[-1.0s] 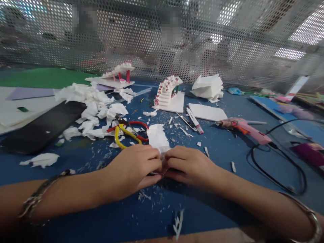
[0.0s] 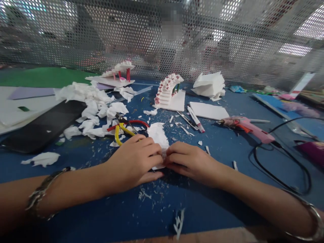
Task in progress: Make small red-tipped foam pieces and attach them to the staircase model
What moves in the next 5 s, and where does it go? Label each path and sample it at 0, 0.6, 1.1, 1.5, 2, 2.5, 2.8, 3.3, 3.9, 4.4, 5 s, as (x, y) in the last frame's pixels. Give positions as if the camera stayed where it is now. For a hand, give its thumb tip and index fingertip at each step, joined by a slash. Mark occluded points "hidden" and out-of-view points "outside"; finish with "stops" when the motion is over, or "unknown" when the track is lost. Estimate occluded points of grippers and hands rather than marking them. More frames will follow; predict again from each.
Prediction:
white tissue paper piece: (158, 137) (158, 136) (158, 136) (159, 135) (163, 137) (177, 147) (184, 149) (186, 151) (177, 150) (184, 152) (190, 155)
left hand: (161, 169)/(158, 165) (161, 163)/(156, 166) (156, 160)/(158, 161) (162, 170)/(159, 163) (170, 155)/(166, 157) (182, 136)/(175, 151) (183, 135)/(182, 137) (184, 133)/(184, 138) (180, 133)/(186, 139) (184, 139)/(186, 142) (186, 146)/(184, 143)
right hand: (167, 165)/(166, 167) (163, 164)/(164, 166) (169, 161)/(165, 165) (167, 162)/(165, 164) (173, 151)/(172, 153) (187, 137)/(185, 131) (186, 140)/(183, 135) (188, 139)/(181, 136) (191, 146)/(183, 145) (186, 141)/(188, 143) (186, 143)/(190, 141)

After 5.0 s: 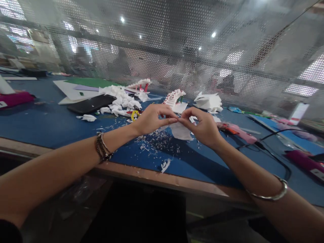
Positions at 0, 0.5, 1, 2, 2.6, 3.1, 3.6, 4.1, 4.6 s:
left hand: (178, 121)/(178, 122) (179, 119)/(179, 120) (180, 118)/(178, 118) (181, 118)/(180, 117) (181, 118)/(178, 119) (179, 118)/(180, 120) (180, 121)/(179, 123) (181, 123)/(181, 123) (180, 115)/(182, 115)

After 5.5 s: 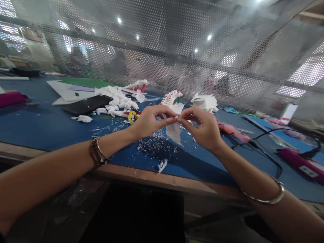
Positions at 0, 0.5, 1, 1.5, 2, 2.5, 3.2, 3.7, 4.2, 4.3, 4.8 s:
white tissue paper piece: (174, 132) (177, 132) (181, 132) (179, 132) (179, 132) (177, 134) (180, 134) (177, 131) (180, 133) (180, 132) (177, 134)
left hand: (177, 120)/(177, 120) (178, 118)/(174, 120) (178, 118)/(179, 119) (176, 119)/(177, 123) (176, 122)/(176, 128) (175, 125)/(178, 126) (177, 125)/(176, 127) (176, 122)/(174, 122) (177, 125)/(176, 124) stops
right hand: (178, 120)/(180, 121) (177, 121)/(174, 119) (180, 118)/(176, 118) (177, 124)/(172, 121) (175, 124)/(175, 125) (176, 122)/(180, 127) (178, 122)/(182, 122) (176, 122)/(182, 123) (175, 123)/(181, 125) (175, 123)/(179, 123) (176, 126)/(172, 125)

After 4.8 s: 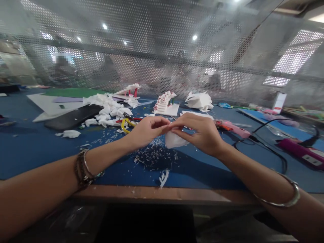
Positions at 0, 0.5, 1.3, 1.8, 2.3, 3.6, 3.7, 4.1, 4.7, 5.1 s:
white tissue paper piece: (175, 139) (177, 138) (176, 138) (176, 136) (176, 139) (176, 132) (176, 133) (176, 136) (179, 136) (174, 134)
left hand: (173, 127)/(173, 130) (173, 129)/(175, 129) (177, 127)/(178, 136) (176, 124)/(177, 128) (176, 126)/(178, 127) (174, 124)/(179, 124) (175, 125)/(178, 126) (176, 128)/(172, 126) (176, 129)/(179, 124) (172, 124)/(172, 123)
right hand: (173, 130)/(169, 130) (174, 128)/(174, 129) (178, 130)/(173, 131) (181, 127)/(174, 130) (178, 128)/(176, 130) (177, 125)/(183, 125) (176, 127)/(183, 125) (175, 129)/(181, 129) (177, 128)/(184, 129) (176, 127)/(176, 121)

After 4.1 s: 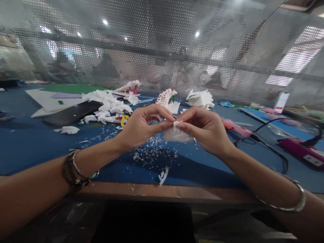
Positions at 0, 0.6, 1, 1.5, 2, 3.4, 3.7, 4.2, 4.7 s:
left hand: (177, 125)/(173, 124) (177, 126)/(180, 121) (173, 121)/(173, 120) (174, 120)/(172, 121) (170, 116)/(168, 116) (171, 127)/(173, 128) (172, 128)/(173, 129) (174, 128)/(175, 129) (174, 129)/(172, 129)
right hand: (176, 126)/(182, 127) (178, 125)/(185, 126) (177, 124)/(177, 118) (177, 124)/(170, 123) (182, 126)/(175, 121) (174, 128)/(168, 128) (176, 128)/(168, 129) (175, 127)/(171, 129) (174, 127)/(175, 129)

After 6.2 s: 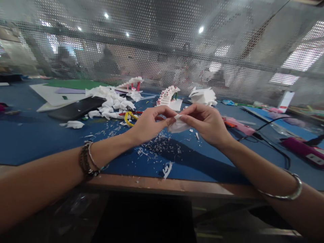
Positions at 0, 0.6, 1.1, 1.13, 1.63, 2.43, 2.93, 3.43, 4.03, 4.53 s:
white tissue paper piece: (178, 125) (177, 122) (179, 127) (179, 127) (174, 122) (176, 116) (174, 113) (165, 105) (172, 127) (176, 125)
left hand: (176, 120)/(177, 120) (176, 119)/(178, 118) (180, 121)/(181, 122) (180, 122)/(181, 122) (176, 116)/(177, 120) (174, 107)/(177, 109) (170, 104)/(174, 107) (163, 93)/(163, 104) (175, 118)/(176, 121) (175, 117)/(179, 116)
right hand: (179, 118)/(182, 119) (180, 120)/(182, 121) (178, 122)/(184, 122) (178, 122)/(183, 122) (175, 124)/(177, 113) (175, 122)/(178, 134) (178, 120)/(171, 126) (167, 144)/(171, 158) (173, 126)/(171, 119) (179, 118)/(175, 114)

